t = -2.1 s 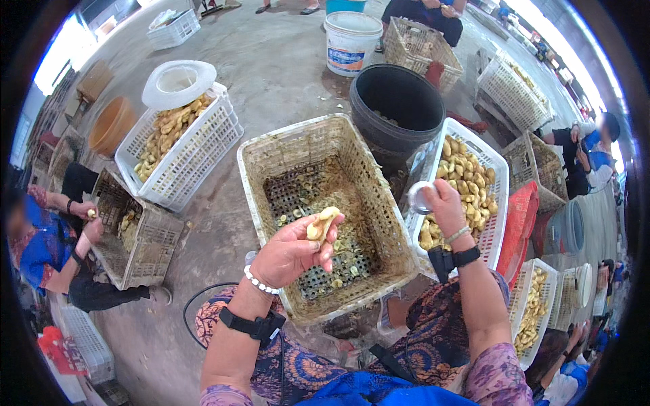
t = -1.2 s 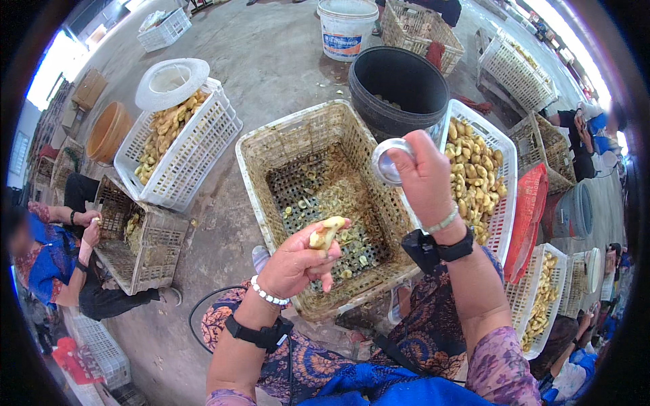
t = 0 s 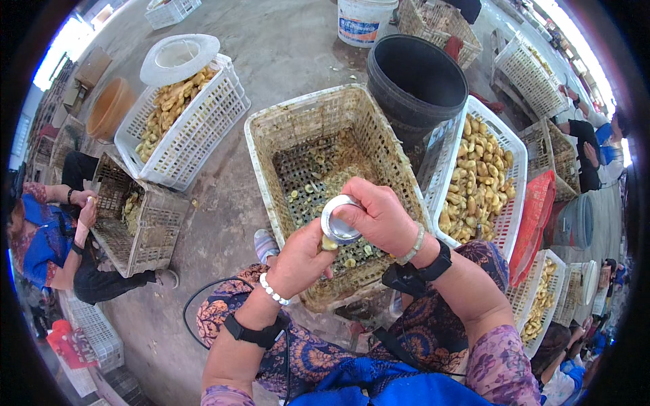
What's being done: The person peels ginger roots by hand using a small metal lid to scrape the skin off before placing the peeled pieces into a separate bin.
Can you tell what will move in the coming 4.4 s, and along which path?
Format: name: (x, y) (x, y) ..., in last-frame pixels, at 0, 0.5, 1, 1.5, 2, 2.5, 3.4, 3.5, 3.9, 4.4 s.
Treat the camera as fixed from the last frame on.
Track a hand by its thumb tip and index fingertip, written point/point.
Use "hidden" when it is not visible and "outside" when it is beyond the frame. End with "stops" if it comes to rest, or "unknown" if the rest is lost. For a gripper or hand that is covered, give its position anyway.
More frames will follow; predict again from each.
small round metal lid: (343, 219) (350, 208) (350, 220) (352, 216) (387, 174) (350, 217) (362, 211) (353, 215) (364, 186) (355, 205)
knobby ginger root piece: (329, 242) (332, 229) (331, 242) (333, 235) (329, 233) (325, 235) (333, 232) (333, 235) (338, 241) (347, 252)
left hand: (335, 250)/(343, 230) (337, 240)/(339, 224) (340, 249)/(348, 223) (336, 247)/(338, 233) (339, 249)/(345, 234) (339, 249)/(348, 224) (342, 249)/(351, 233) (343, 250)/(351, 238) (343, 258)/(352, 250) (348, 269)/(357, 260)
right hand: (339, 210)/(343, 203) (354, 198)/(368, 193) (344, 218)/(352, 209) (345, 215)/(361, 209) (383, 171)/(398, 178) (347, 208)/(353, 207) (359, 208)/(377, 203) (350, 219)/(369, 212) (366, 180)/(380, 179) (357, 205)/(368, 199)

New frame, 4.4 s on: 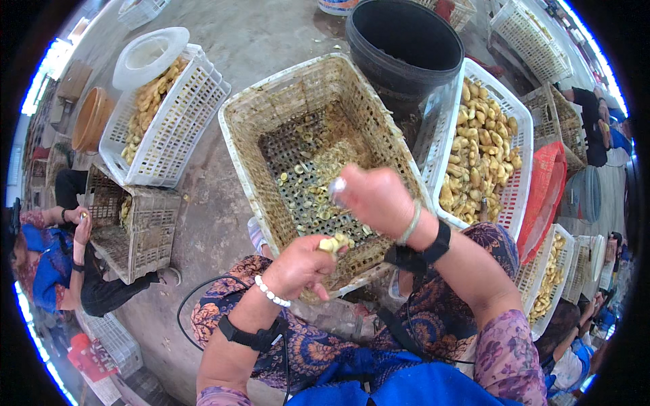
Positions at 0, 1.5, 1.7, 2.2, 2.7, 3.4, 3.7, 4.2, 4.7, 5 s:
small round metal lid: (338, 192) (375, 181) (378, 175) (355, 203) (358, 197) (364, 196) (349, 223) (351, 205) (348, 206) (340, 201)
knobby ginger root piece: (334, 244) (326, 236) (331, 235) (332, 237) (336, 242) (335, 230) (319, 220) (320, 220) (325, 229) (322, 232)
left hand: (335, 264)/(347, 251) (320, 248)/(323, 227) (321, 249)/(328, 225) (325, 251)/(332, 228) (320, 253)/(330, 237) (333, 246)/(331, 220) (337, 240)/(328, 208) (335, 232)/(334, 208) (315, 212)/(333, 207) (313, 214)/(326, 215)
right hand: (340, 191)/(353, 183) (368, 174)/(377, 174) (367, 173)/(376, 174) (352, 193)/(361, 190) (358, 186)/(368, 186) (358, 182)/(358, 190) (345, 208)/(342, 217) (348, 199)/(358, 193) (343, 206)/(359, 199) (344, 188)/(362, 187)

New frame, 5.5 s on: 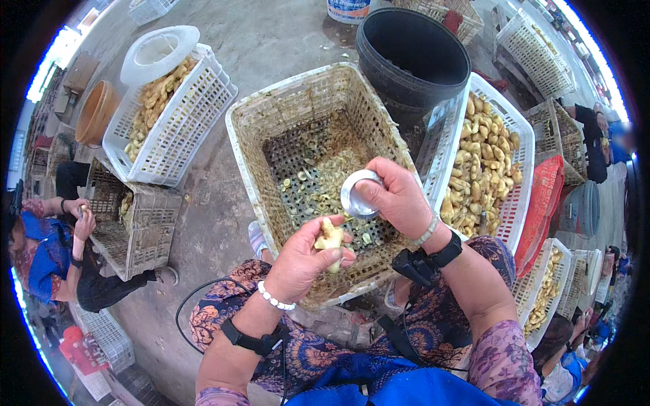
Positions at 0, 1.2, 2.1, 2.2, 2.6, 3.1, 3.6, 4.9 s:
small round metal lid: (362, 194) (349, 225) (382, 180) (368, 208) (352, 233) (348, 236) (366, 208) (355, 211)
knobby ginger root piece: (329, 241) (332, 246) (336, 245) (334, 241) (333, 248) (333, 254) (331, 240) (330, 230)
left hand: (342, 250)/(342, 221) (349, 257)/(350, 229) (350, 263)/(354, 233) (349, 261)/(349, 228) (347, 262)/(344, 234) (345, 261)/(344, 232) (335, 255)/(336, 226) (336, 246)/(337, 220)
right hand: (358, 187)/(363, 185) (343, 222)/(353, 215) (370, 184)/(382, 180) (364, 202)/(376, 196) (348, 227)/(363, 218) (341, 237)/(354, 224) (363, 202)/(374, 196) (350, 206)/(359, 201)

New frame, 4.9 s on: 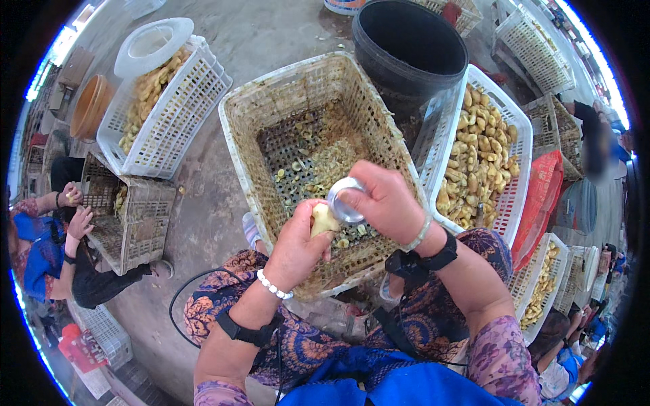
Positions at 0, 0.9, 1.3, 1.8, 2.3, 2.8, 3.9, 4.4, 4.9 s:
small round metal lid: (348, 201) (362, 187) (381, 156) (328, 216) (375, 175) (387, 153) (352, 203) (348, 205) (376, 160)
knobby ginger root piece: (323, 220) (320, 213) (319, 212) (294, 196) (303, 195) (329, 217) (330, 227) (327, 228) (323, 222)
left hand: (330, 236)/(330, 210) (332, 227)/(331, 202) (323, 215)/(338, 214) (280, 187)/(305, 184) (321, 205)/(315, 184) (347, 238)/(345, 212) (320, 225)/(328, 204) (318, 227)/(325, 206) (314, 227)/(317, 212)
right hand: (343, 195)/(352, 190) (357, 181)/(365, 178) (370, 152)/(382, 151) (325, 201)/(329, 199) (373, 165)/(377, 167) (378, 155)/(394, 156) (345, 200)/(364, 194) (342, 201)/(362, 195) (371, 159)/(388, 160)

